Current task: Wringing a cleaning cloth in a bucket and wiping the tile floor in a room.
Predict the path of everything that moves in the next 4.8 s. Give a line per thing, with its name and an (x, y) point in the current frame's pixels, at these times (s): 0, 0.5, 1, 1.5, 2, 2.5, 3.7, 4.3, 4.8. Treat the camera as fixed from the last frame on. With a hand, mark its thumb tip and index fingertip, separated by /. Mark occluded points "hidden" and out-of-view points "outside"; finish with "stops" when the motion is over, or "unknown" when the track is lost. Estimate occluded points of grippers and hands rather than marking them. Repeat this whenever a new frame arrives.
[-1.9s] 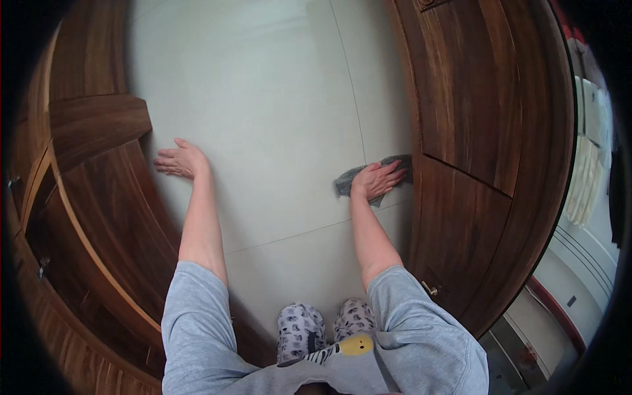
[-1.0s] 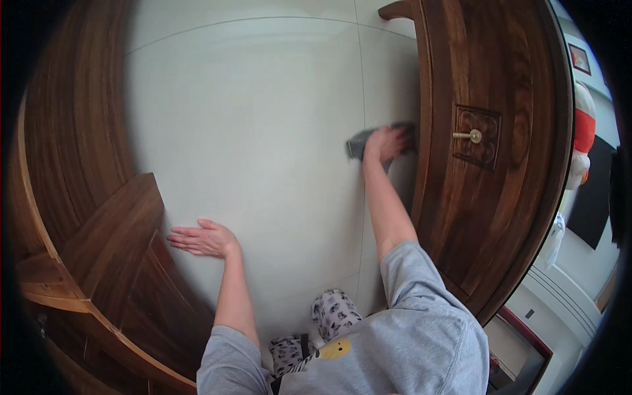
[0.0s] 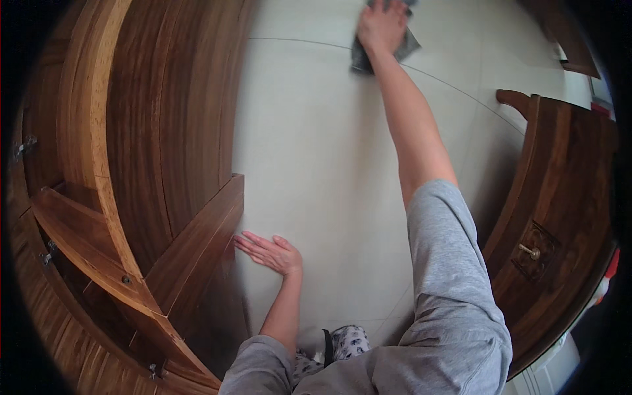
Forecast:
gray cleaning cloth: (383, 38) (245, 102) (272, 159) (271, 227) (238, 218) (262, 252) (287, 308) (283, 306) (276, 281)
right hand: (366, 9)/outside (216, 106)/(206, 95) (270, 183)/(247, 185) (261, 235)/(244, 225) (215, 240)/(208, 227) (241, 281)/(232, 275) (291, 320)/(276, 313) (276, 314)/(262, 310) (265, 293)/(252, 283)

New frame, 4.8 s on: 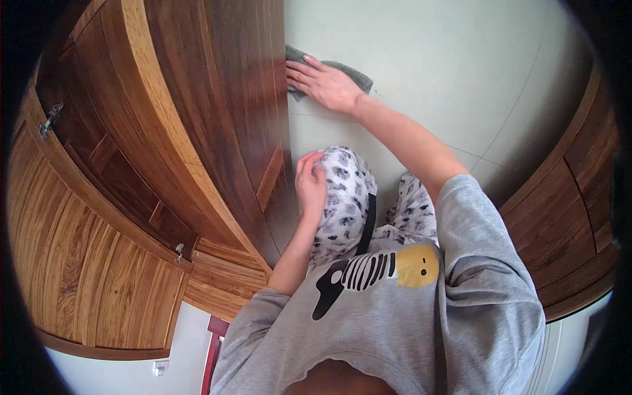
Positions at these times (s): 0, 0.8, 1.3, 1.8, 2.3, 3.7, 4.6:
gray cleaning cloth: (326, 76) (335, 55) (457, 34) (389, 2) hidden (482, 207) (479, 173)
left hand: (317, 169)/(321, 155) (328, 149)/(331, 136) (311, 56)/(282, 37) (314, 54)/(283, 41) (310, 57)/(286, 40) (306, 57)/(280, 44) (300, 52)/(272, 45)
right hand: (308, 96)/(288, 81) (335, 74)/(304, 71) (441, 20)/outside (395, 29)/(363, 2) unknown

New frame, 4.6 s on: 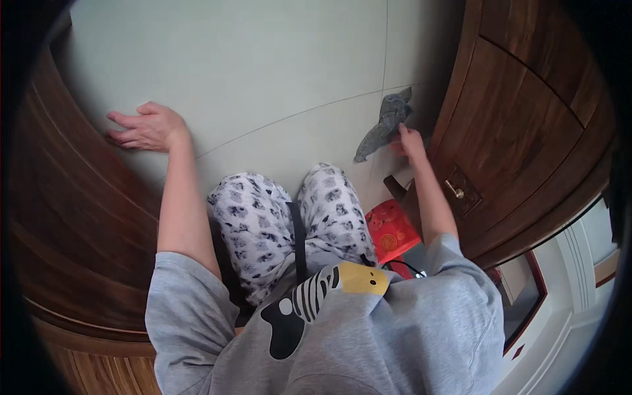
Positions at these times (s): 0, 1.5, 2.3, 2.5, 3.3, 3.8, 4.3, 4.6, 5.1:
gray cleaning cloth: (388, 123) outside (296, 66) (286, 64) (272, 57) (347, 140) (348, 200) (359, 237) (381, 249)
left hand: (139, 105)/(109, 116) (146, 66)/(119, 65) (179, 91)/(146, 90) (222, 118)/(189, 116) unknown
right hand: (395, 125)/(392, 122) outside (299, 81)/(269, 73) (290, 81)/(261, 74) (273, 63)/(250, 64) (333, 142)/(338, 146) (351, 187)/(352, 190) (365, 228)/(362, 232) (386, 255)/(389, 247)

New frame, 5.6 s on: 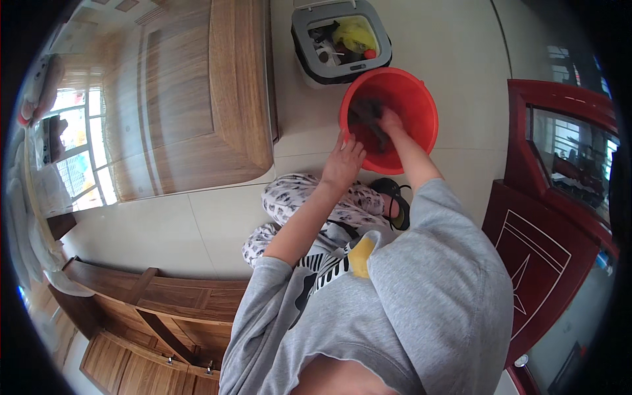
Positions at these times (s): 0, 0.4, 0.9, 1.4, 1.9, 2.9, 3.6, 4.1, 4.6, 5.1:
gray cleaning cloth: (369, 118) (348, 130) (335, 141) (337, 142) (358, 149) (354, 135) (344, 142) (354, 138) (350, 139) (353, 149)
red plastic bucket: (389, 120) (373, 129) (353, 139) (360, 139) stops
gray trash bin with open lid: (342, 41) (342, 41) (342, 41) (336, 40) (351, 31) stops
left hand: (356, 160)/(360, 149) (339, 168)/(340, 163) (315, 160)/(314, 154) (320, 72)/(297, 58) (357, 105)/(355, 100) (337, 130)/(333, 127) (335, 133)/(334, 135) (336, 128)/(333, 130) (337, 131)/(341, 132) (343, 134)/(336, 135)
right hand: (375, 118)/(379, 110) (352, 130)/(356, 128) (347, 134)/(348, 127) (341, 142)/(343, 139) (358, 129)/(360, 125) (362, 135)/(365, 139) (341, 126)/(346, 126) (355, 136)/(354, 140) (347, 121)/(351, 124) (357, 136)/(360, 133)

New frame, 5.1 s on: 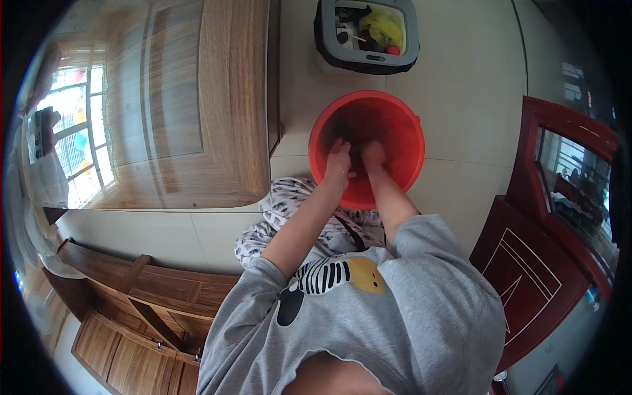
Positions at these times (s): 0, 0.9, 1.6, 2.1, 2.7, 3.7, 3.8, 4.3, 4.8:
gray cleaning cloth: (355, 154) (363, 151) (363, 152) (363, 149) (366, 137) (383, 129) (380, 145) (285, 199) (173, 231)
left hand: (346, 141)/(339, 139) (372, 145)/(370, 154) (375, 155)/(374, 157) (368, 156)/(367, 158) (371, 150)/(368, 150) (375, 145)/(375, 134) (373, 145)/(372, 146) (260, 198)/(262, 189) (173, 238)/(167, 231)
right hand: (361, 139)/(364, 136) (367, 130)/(355, 131) (357, 144)/(350, 140) (342, 130)/(350, 141) (356, 119)/(361, 129) (390, 118)/(384, 116) (371, 141)/(362, 140) (297, 204)/(294, 194) (178, 236)/(163, 223)

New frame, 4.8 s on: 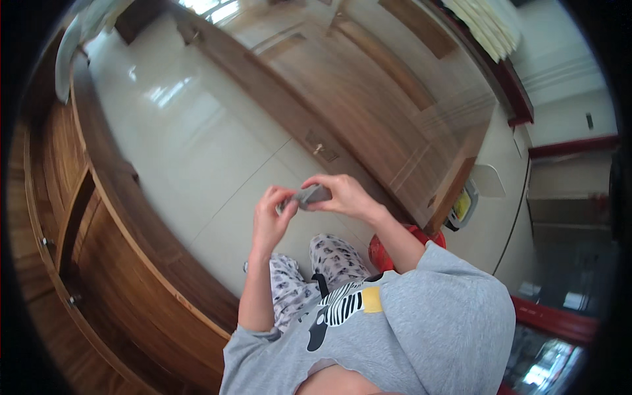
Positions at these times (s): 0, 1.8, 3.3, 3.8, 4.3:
gray cleaning cloth: (306, 197) (220, 234) (230, 65) (187, 69) (184, 62)
left hand: (293, 202)/(293, 191) (174, 191)/(166, 182) (159, 171)/(144, 170) (162, 174)/(147, 173) (163, 177)/(147, 175)
right hand: (311, 205)/(307, 183) (222, 245)/(206, 244) (225, 53)/(237, 47) (181, 70)/(183, 57) (179, 63)/(181, 51)

